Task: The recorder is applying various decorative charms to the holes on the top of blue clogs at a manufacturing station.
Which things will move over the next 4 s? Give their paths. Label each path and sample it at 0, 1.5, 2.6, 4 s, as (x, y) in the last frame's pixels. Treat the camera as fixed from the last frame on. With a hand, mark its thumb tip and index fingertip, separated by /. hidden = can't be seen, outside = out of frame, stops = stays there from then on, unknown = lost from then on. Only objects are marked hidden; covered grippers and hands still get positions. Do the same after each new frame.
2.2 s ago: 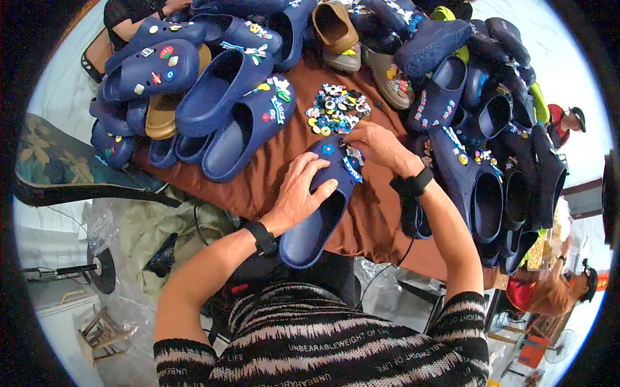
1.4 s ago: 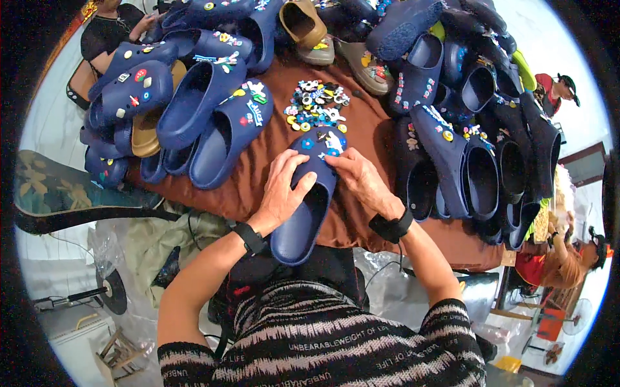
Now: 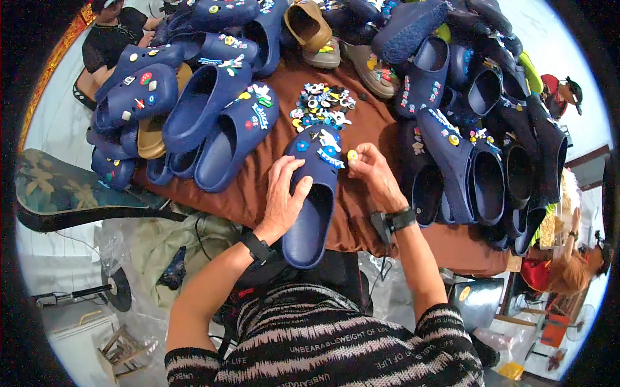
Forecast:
yellow round charm: (353, 155) (331, 168) (346, 171) (336, 175)
right hand: (347, 164)/(354, 157) (335, 174)/(337, 170) (351, 169)/(343, 170) (343, 184)/(340, 173)

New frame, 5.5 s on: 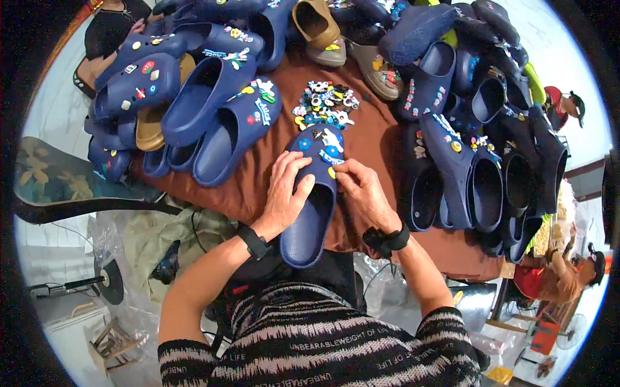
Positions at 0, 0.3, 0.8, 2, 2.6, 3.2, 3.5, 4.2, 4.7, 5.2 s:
navy clog with blue flower and lettering charms: (311, 195) (318, 206) (321, 205) (316, 206) (309, 212) (311, 211) (312, 211) (313, 211) (315, 203) (312, 202)
yellow round charm: (332, 173) (342, 191) (344, 186) stops
green charm: hidden hidden hidden (334, 148) (306, 165) hidden hidden (305, 171) (307, 161) (307, 161)
left hand: (313, 178)/(308, 161) (318, 191)/(318, 172) (325, 193)/(321, 174) (323, 193)/(311, 163) (316, 196)/(299, 168) (316, 201)/(298, 171) unknown
right hand: (338, 174)/(335, 171) (348, 193)/(346, 190) (374, 99)/(375, 96) (350, 152)/(345, 146) (321, 163)/(316, 159) (326, 161)/(320, 159) (321, 169)/(316, 168) (328, 173)/(320, 171) (331, 121)/(333, 115) (331, 123)/(331, 122)

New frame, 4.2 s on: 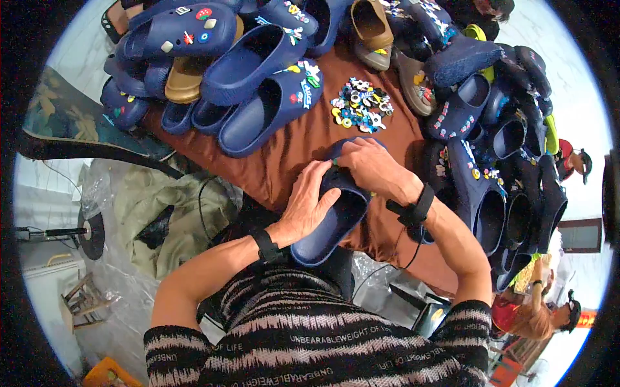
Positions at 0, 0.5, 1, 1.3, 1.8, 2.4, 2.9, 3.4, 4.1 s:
small blue charm: hidden hidden (361, 121) (364, 127) (358, 155) (335, 154) (335, 158) stops
left hand: (337, 192)/(326, 161) (337, 183)/(331, 157) (335, 177)/(330, 156) (335, 177)/(329, 155) (335, 178)/(329, 156) (326, 172)/(324, 153) stops
right hand: (354, 169)/(346, 166) (363, 120)/(365, 115) (363, 122)/(363, 121) (368, 133)/(366, 130) (367, 156)/(362, 152) (344, 157)/(343, 151) (344, 165)/(339, 162) (390, 150)/(386, 145) (373, 184)/(370, 178)

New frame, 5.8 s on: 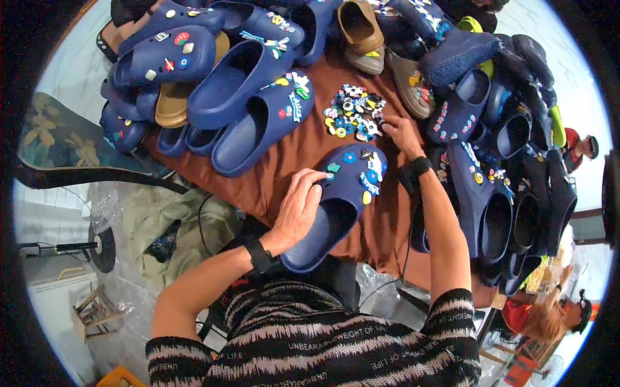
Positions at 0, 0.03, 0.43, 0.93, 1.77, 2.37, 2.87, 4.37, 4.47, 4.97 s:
navy clog with blue flower and lettering charms: (334, 207) (334, 207) (334, 207) (336, 207) (334, 209) (332, 209) (334, 208) (333, 210) (332, 208) (322, 183)
yellow round charm: (367, 197) (367, 197) (367, 197) (367, 197) (367, 197) (367, 197) (367, 197) hidden hidden (355, 175)
green charm: (333, 167) (333, 167) (333, 167) (333, 167) (333, 167) (333, 167) (333, 167) hidden hidden (315, 142)
small blue charm: (329, 175) (329, 175) (329, 175) (329, 175) (329, 175) (329, 175) (329, 175) hidden hidden (310, 150)
right hand: (383, 127)/(383, 118) (384, 128)/(383, 118) (381, 123)/(383, 121) (385, 130)/(385, 126) (347, 168)/(346, 160) (352, 158)/(351, 150) (351, 141)/(351, 137) (340, 199)/(333, 183) (341, 198)/(334, 181) (375, 196)/(373, 189)

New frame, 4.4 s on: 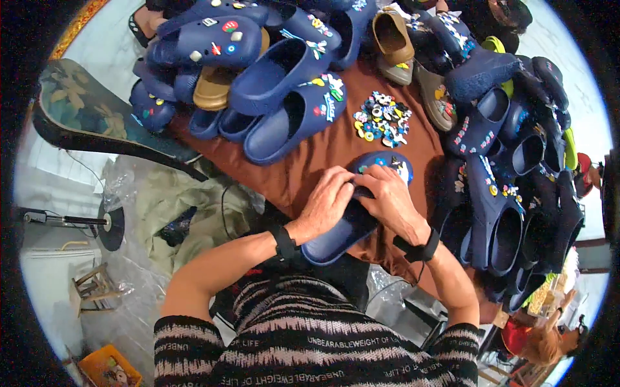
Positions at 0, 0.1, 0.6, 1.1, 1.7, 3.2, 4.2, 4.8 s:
navy clog with blue flower and lettering charms: (355, 209) (354, 207) (348, 182) (288, 44) outside outside stops
navy clog with red round and small badge charms: (205, 45) (205, 45) (205, 45) (205, 45) (205, 45) (206, 43) (259, 32) (252, 36)
yellow round charm: hidden hidden (383, 174) (332, 5) outside hidden hidden hidden
green charm: hidden hidden (348, 140) outside hidden hidden hidden hidden
left hand: (349, 188)/(350, 174) (353, 194)/(353, 175) (318, 181)/(333, 152) (261, 37)/(268, 6) outside (184, 64)/(183, 25) (269, 38)/(277, 7) (319, 153)/(331, 144)
right hand: (363, 198)/(358, 182) (364, 197)/(359, 180) (398, 197)/(397, 190) (369, 211)/(370, 212) (368, 212)/(370, 213) (366, 212)/(368, 214) (364, 211)/(367, 215) (360, 207)/(363, 212)

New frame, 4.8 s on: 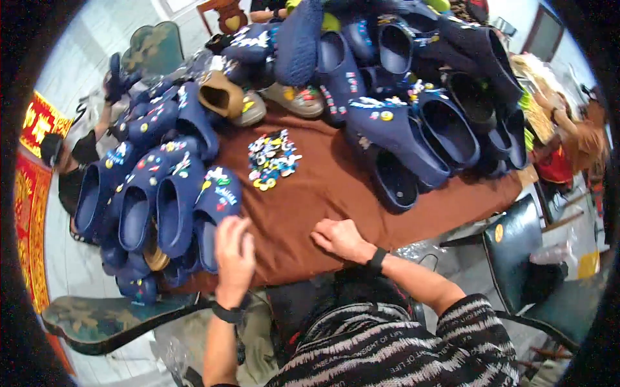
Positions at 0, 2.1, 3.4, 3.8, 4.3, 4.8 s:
navy clog with white cartoon charms: (484, 60) (472, 42) (295, 236) (298, 245) stops
left hand: (243, 235)/(243, 223) (293, 247)/(294, 239) (296, 249)/(260, 229) (292, 255)/(267, 227) (279, 251)/(276, 220) (278, 246)/(276, 217)
right hand: (315, 235)/(322, 235) (487, 66)/(496, 66) (320, 266)/(316, 252) (327, 257)/(329, 227) (318, 257)/(325, 229) (312, 234)/(303, 219)

